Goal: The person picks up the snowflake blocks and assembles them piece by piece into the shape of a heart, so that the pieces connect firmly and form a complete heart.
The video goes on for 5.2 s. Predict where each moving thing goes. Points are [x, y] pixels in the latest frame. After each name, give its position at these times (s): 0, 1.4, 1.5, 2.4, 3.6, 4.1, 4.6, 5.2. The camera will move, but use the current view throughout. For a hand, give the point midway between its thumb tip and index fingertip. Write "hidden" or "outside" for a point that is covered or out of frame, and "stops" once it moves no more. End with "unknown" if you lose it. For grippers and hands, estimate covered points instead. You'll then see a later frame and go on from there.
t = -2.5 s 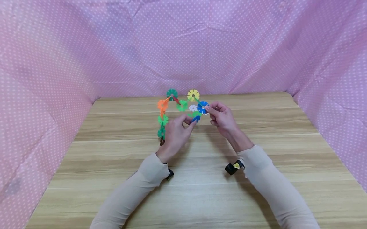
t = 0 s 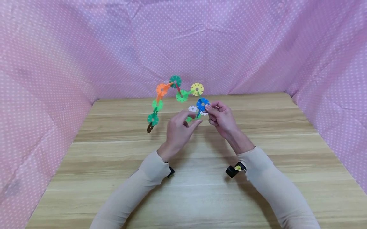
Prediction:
multicolored snowflake block chain: [182, 96] [184, 99] [184, 98] [182, 97] [187, 92] stops
light green snowflake block: [189, 119] hidden hidden [188, 116] [198, 125] [197, 120] [199, 119] [200, 118]
left hand: [198, 118] [190, 114] [190, 114] [187, 117] [195, 125] [195, 123] stops
right hand: [207, 106] [210, 107] [209, 107] [208, 105] [212, 100] [214, 103] stops

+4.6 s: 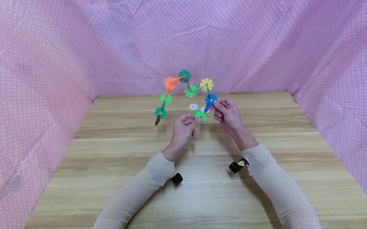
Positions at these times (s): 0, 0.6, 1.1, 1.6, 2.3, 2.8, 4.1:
multicolored snowflake block chain: [191, 91] [191, 91] [190, 91] [191, 91] [188, 92] [187, 94] [186, 96]

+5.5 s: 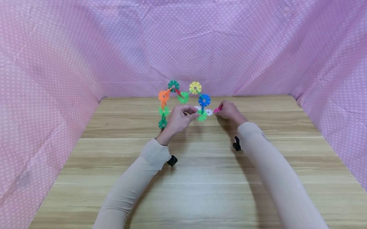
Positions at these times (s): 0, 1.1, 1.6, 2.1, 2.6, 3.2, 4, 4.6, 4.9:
light green snowflake block: [202, 115] [203, 113] [203, 111] [202, 110] [202, 110] [202, 110] [200, 110] [199, 110] [197, 110]
pink snowflake block: [217, 111] [206, 123] [203, 122] [203, 122] [202, 120] [202, 120] [200, 120] [198, 119] [196, 119]
left hand: [198, 113] [198, 111] [198, 109] [198, 109] [197, 109] [197, 109] [196, 110] [194, 108] [192, 108]
right hand: [217, 112] [205, 122] [203, 121] [202, 121] [202, 119] [199, 117] [198, 118] [201, 118] [208, 113]

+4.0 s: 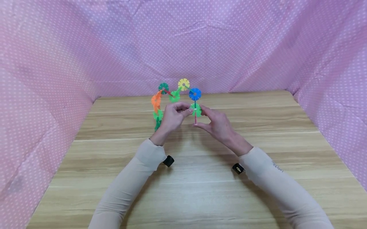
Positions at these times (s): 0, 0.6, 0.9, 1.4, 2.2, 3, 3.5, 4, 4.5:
white snowflake block: [205, 110] [205, 110] [205, 110] [204, 110] [208, 112] [199, 125] [197, 125] [197, 124] [196, 121]
right hand: [193, 117] [196, 116] [204, 111] [206, 107] [209, 111] [202, 124] [200, 125] [200, 122] [198, 120]

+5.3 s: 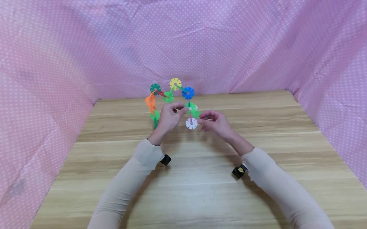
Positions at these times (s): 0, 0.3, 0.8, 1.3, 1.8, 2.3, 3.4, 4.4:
light green snowflake block: [196, 114] [196, 114] [196, 114] [196, 114] [198, 114] [200, 120] [194, 128] [193, 127]
right hand: [198, 119] [200, 115] [200, 113] [197, 114] [200, 115] [203, 118] [194, 126] [192, 124]

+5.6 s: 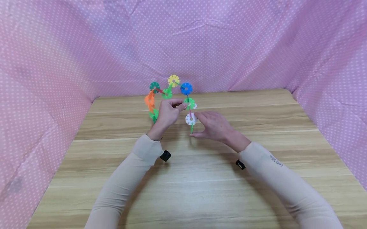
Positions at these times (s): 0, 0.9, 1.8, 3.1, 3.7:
multicolored snowflake block chain: [167, 94] [168, 94] [167, 92] [170, 83] [164, 80]
light green snowflake block: [190, 103] [190, 105] [188, 102] [191, 95] [185, 91]
pink snowflake block: [190, 113] [190, 114] [189, 112] [191, 104] [185, 101]
white snowflake block: [191, 119] [191, 121] [189, 118] [192, 111] [186, 107]
light green snowflake block: [192, 128] [191, 128] [190, 127] [192, 119] [187, 115]
left hand: [185, 103] [186, 104] [184, 101] [187, 111] [182, 106]
right hand: [191, 127] [192, 128] [190, 125] [192, 117] [197, 108]

